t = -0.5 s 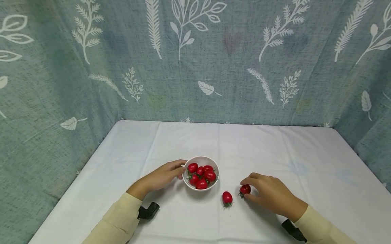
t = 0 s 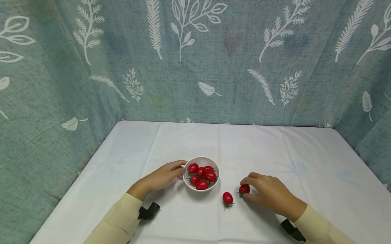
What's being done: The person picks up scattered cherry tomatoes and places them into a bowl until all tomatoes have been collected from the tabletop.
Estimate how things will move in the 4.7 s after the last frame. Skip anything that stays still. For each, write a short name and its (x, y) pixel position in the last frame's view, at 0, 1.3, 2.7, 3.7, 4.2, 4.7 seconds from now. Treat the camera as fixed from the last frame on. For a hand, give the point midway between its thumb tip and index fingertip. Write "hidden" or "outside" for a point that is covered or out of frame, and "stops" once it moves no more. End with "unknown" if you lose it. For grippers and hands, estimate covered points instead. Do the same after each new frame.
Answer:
red cherry tomato: (244, 190) (228, 182) (222, 180) (213, 179) stops
right hand: (235, 191) (219, 184) (213, 182) (204, 180) stops

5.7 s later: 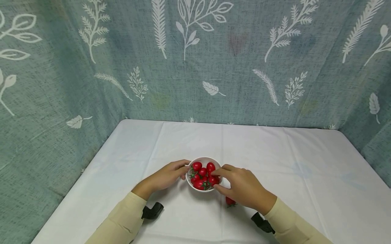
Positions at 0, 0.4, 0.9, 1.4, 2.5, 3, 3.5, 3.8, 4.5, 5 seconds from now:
red cherry tomato: (230, 200) (230, 200) (230, 200) (230, 200) (230, 197) (227, 195) (225, 197) (225, 197) (224, 193) (226, 188)
right hand: (206, 180) (213, 181) (220, 191) (221, 196) (220, 197) (218, 197) (216, 198) (216, 198) (214, 195) (216, 190)

